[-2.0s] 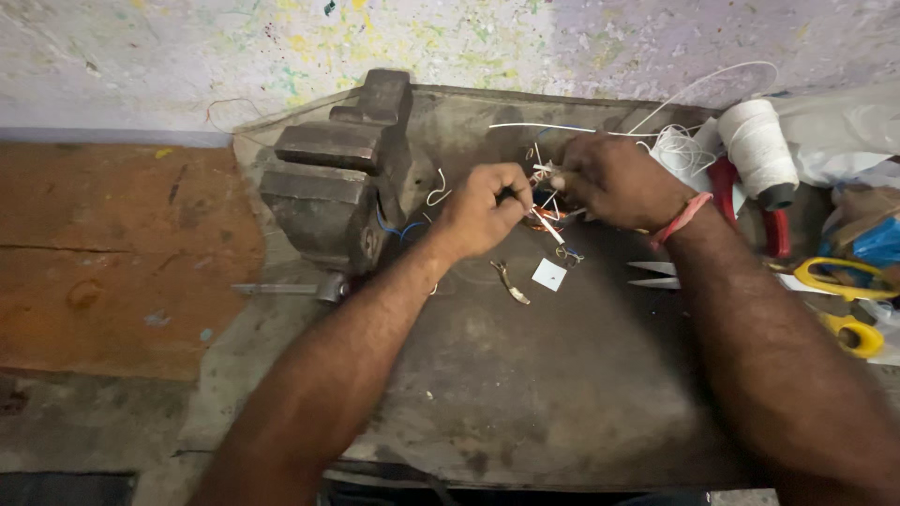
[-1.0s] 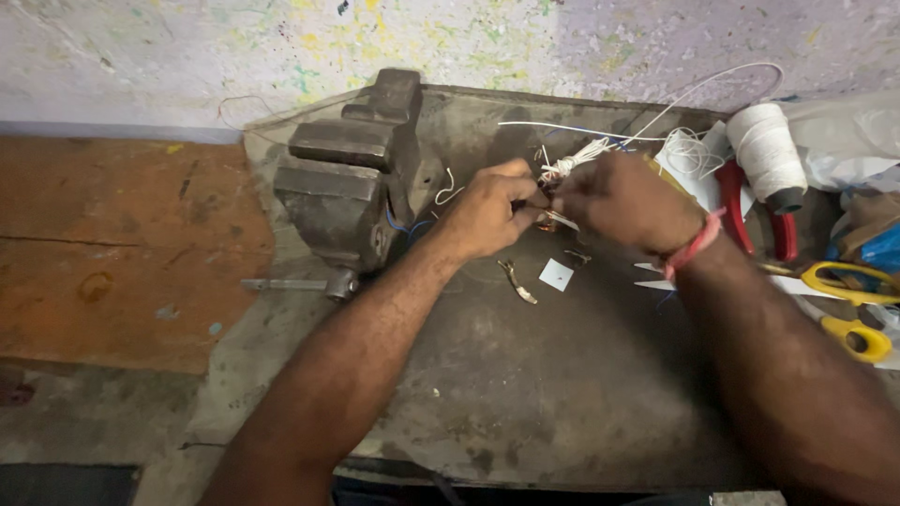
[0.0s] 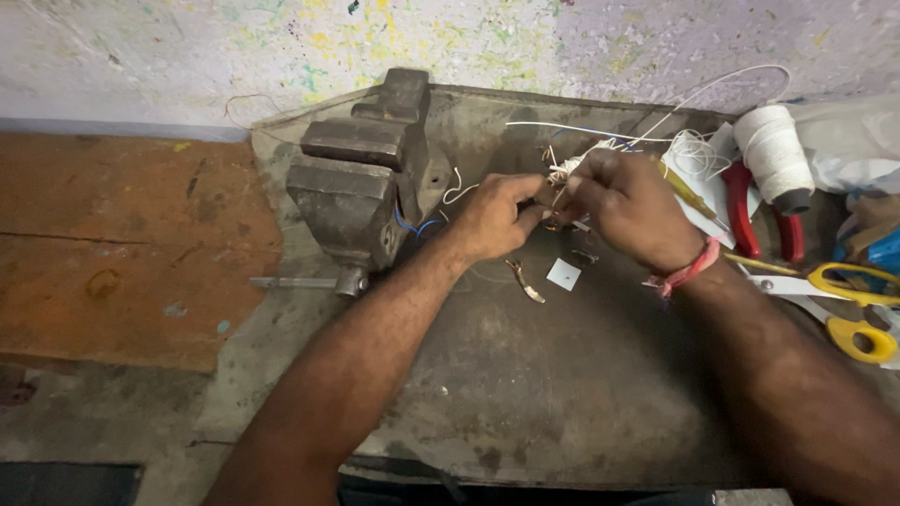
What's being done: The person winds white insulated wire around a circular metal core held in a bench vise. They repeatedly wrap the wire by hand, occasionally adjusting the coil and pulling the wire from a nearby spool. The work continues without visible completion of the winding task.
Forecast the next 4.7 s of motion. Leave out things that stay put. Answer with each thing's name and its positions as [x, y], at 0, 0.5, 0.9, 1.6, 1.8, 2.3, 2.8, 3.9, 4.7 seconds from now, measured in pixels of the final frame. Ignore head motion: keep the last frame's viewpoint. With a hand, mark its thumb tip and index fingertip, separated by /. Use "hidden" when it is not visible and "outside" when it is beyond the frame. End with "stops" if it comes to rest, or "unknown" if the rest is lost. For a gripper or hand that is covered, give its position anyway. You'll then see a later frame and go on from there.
length of white binding string: [560, 195] [553, 216] [554, 222] [553, 228] [550, 223] [552, 222] [564, 209] [568, 246] [508, 251]
left hand: [544, 212]/[556, 199] [543, 207]/[552, 199] [545, 211]/[553, 199] [549, 215]/[557, 206] [544, 213]/[557, 209] [539, 210]/[554, 203] [533, 242]/[556, 218] [543, 217]/[566, 215] [461, 98]/[459, 79]
right hand: [574, 182]/[570, 192] [553, 255]/[548, 247] [546, 271]/[549, 251] [544, 277]/[548, 262] [552, 279]/[552, 258] [540, 272]/[552, 256] [553, 249]/[563, 232] [574, 267]/[530, 268] [596, 325]/[554, 343]

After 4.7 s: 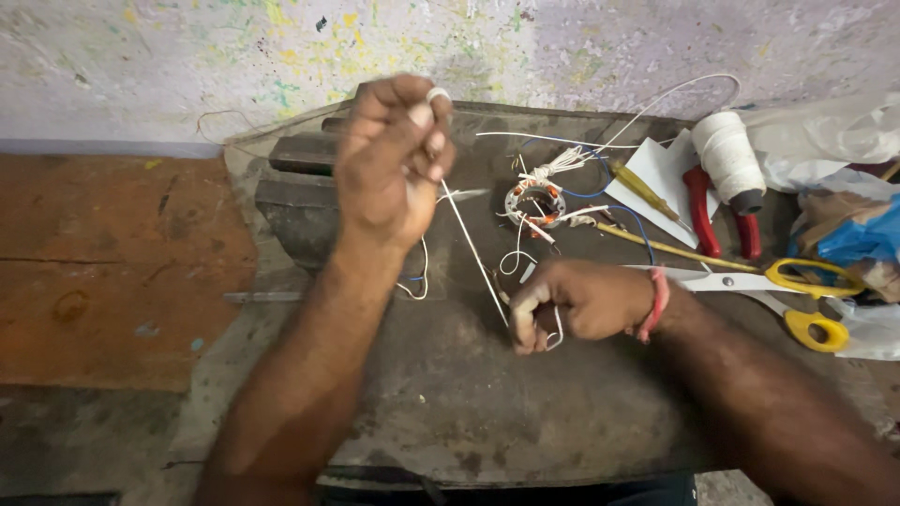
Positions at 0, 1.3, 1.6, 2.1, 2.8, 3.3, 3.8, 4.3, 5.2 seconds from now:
length of white binding string: [478, 257] [494, 307] [520, 309] [534, 308] [534, 310] [536, 311] [534, 308] [511, 304] [514, 263]
left hand: [423, 109]/[420, 89] [516, 192]/[514, 144] [522, 197]/[526, 154] [525, 195]/[529, 152] [554, 244]/[556, 179] [521, 243]/[513, 236] [489, 217]/[491, 220] [490, 236]/[490, 235] [503, 240]/[496, 239]
right hand: [568, 326]/[529, 347] [590, 334]/[559, 311] [559, 306]/[532, 295] [573, 212]/[583, 170] [558, 240]/[547, 207] [555, 244]/[546, 232] [538, 290]/[521, 259] [526, 287]/[517, 264] [507, 306]/[512, 296]

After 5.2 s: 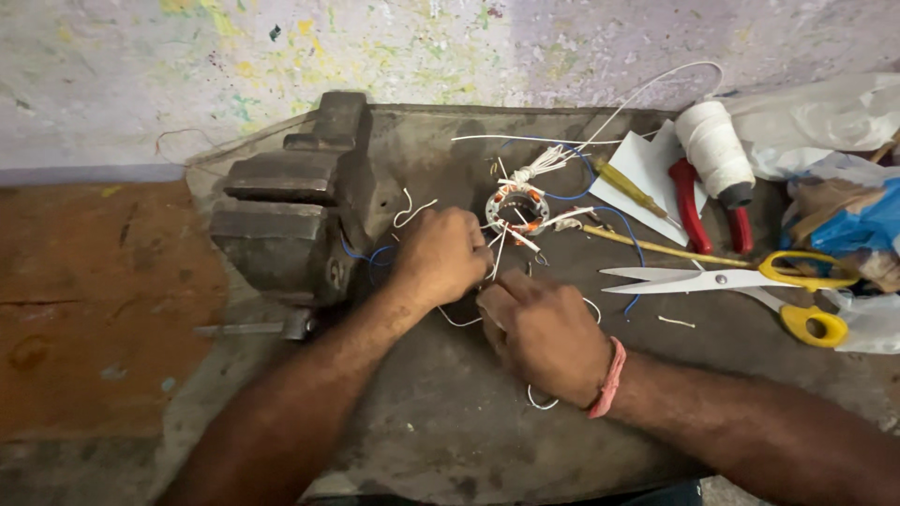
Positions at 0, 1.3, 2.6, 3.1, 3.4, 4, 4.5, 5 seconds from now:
length of white binding string: [495, 274] [500, 270] [523, 320] [523, 322] stops
left hand: [483, 250]/[476, 249] [503, 242]/[496, 243] [510, 240]/[493, 231] [511, 242]/[494, 231] [516, 245]/[492, 235] [527, 264]/[489, 229] [502, 224]/[509, 229] [506, 229]/[476, 245]
right hand: [489, 319]/[493, 309] [492, 334]/[492, 319] [542, 217]/[515, 211] [534, 216]/[520, 215] [525, 212]/[522, 211] [733, 92]/[738, 73] [546, 221]/[512, 214] [581, 167]/[576, 157]

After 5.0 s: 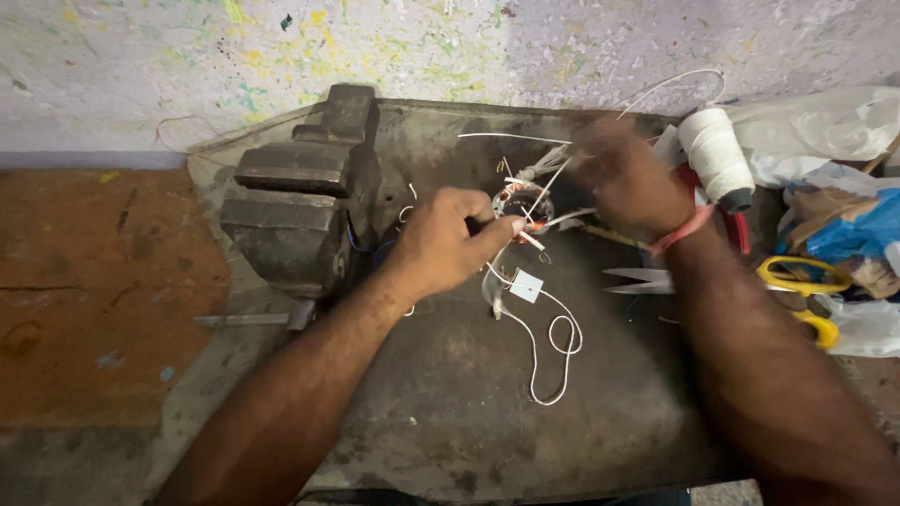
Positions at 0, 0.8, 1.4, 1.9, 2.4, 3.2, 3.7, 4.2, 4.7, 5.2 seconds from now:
length of white binding string: [526, 323] [544, 289] [552, 191] [527, 240] [555, 182] [508, 243] [511, 270] [511, 279] [496, 250] [501, 242]
short sleeved wire offcut: [496, 301] [496, 301] [496, 301] [496, 301] [496, 301] [467, 341] [597, 173] hidden hidden hidden
left hand: [514, 223]/[483, 238] [514, 214]/[477, 240] [515, 213]/[480, 240] [513, 210]/[500, 224] [503, 202]/[505, 208] [501, 189]/[507, 197] [464, 261]/[477, 252] [502, 274]/[503, 269] [483, 279]/[484, 243] [483, 252]/[483, 248]
right hand: [584, 167]/[580, 157] [546, 215]/[537, 214] [662, 113]/[651, 95] [544, 213]/[522, 194] [586, 147]/[594, 124] [483, 340]/[473, 337] [588, 203]/[575, 203] [653, 141]/[649, 125] [592, 174]/[591, 140] [542, 219]/[517, 207]

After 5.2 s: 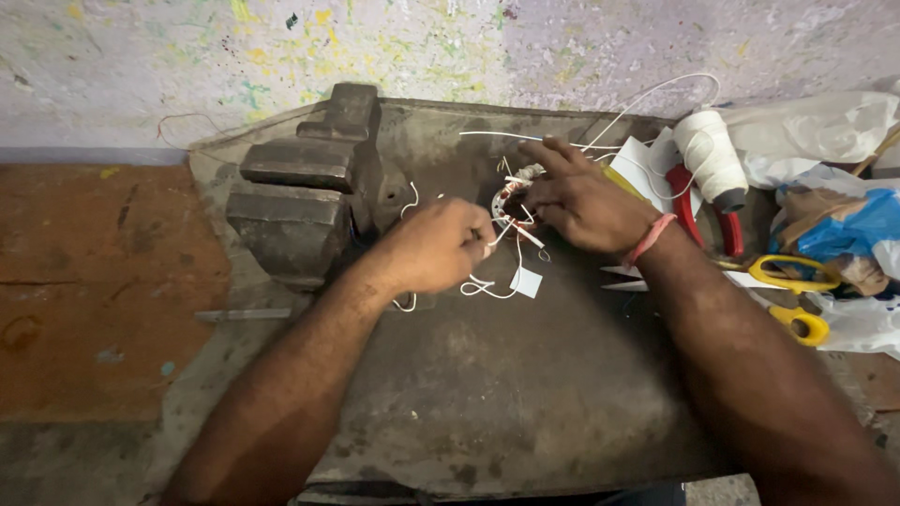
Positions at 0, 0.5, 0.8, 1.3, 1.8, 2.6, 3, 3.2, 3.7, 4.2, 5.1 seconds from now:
length of white binding string: [503, 239] [549, 191] [559, 175] [535, 222] [535, 194] [548, 203] [543, 212] [541, 213] [544, 203] [522, 235] [510, 237]
left hand: [486, 249]/[485, 245] [481, 235]/[483, 230] [488, 236]/[485, 233] [479, 202]/[492, 184] [491, 211]/[503, 205] [505, 221]/[514, 214] stops
right hand: [545, 217]/[520, 205] [608, 133]/[603, 113] [594, 163]/[595, 147] [522, 222]/[516, 207] [525, 184]/[512, 176] [542, 186]/[532, 191] [532, 199]/[524, 198] [531, 204]/[519, 207] [543, 182]/[527, 196] [513, 260]/[507, 250] [505, 296]/[499, 284]

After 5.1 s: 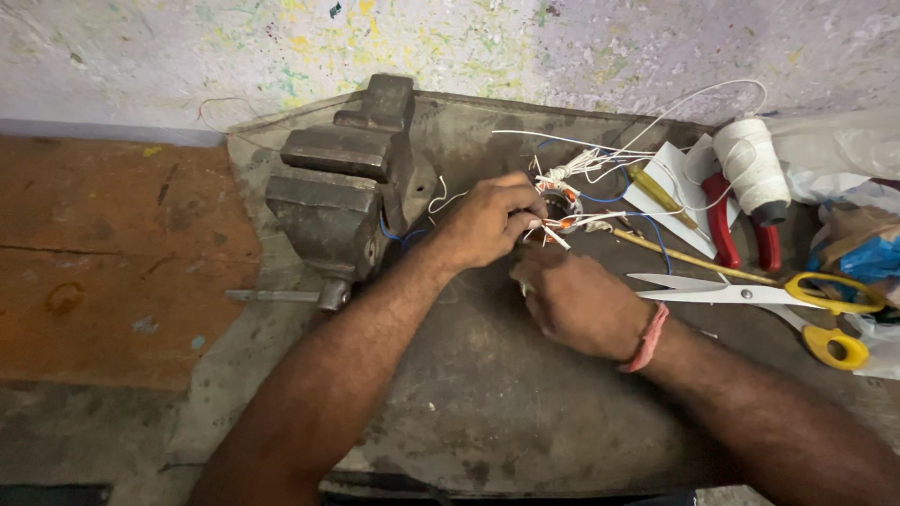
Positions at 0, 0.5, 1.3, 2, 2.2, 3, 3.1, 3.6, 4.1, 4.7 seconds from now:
length of white binding string: [536, 236] [529, 264] [605, 175] [620, 154] [568, 210] [580, 194] [577, 199] [562, 204] [564, 205] [569, 196]
left hand: [535, 219]/[539, 214] [533, 216]/[542, 210] [534, 219]/[542, 214] [535, 219]/[539, 214] [535, 219]/[541, 214] [542, 235]/[548, 212] [549, 237]/[553, 216] [538, 226]/[543, 217] stops
right hand: [527, 295]/[521, 283] [590, 218]/[567, 202] [677, 119]/[679, 101] [571, 215]/[569, 215] [575, 202]/[574, 199] [605, 128]/[592, 158] [598, 127]/[586, 159] [555, 129]/[562, 159] [547, 131]/[559, 156] [579, 126]/[591, 150]

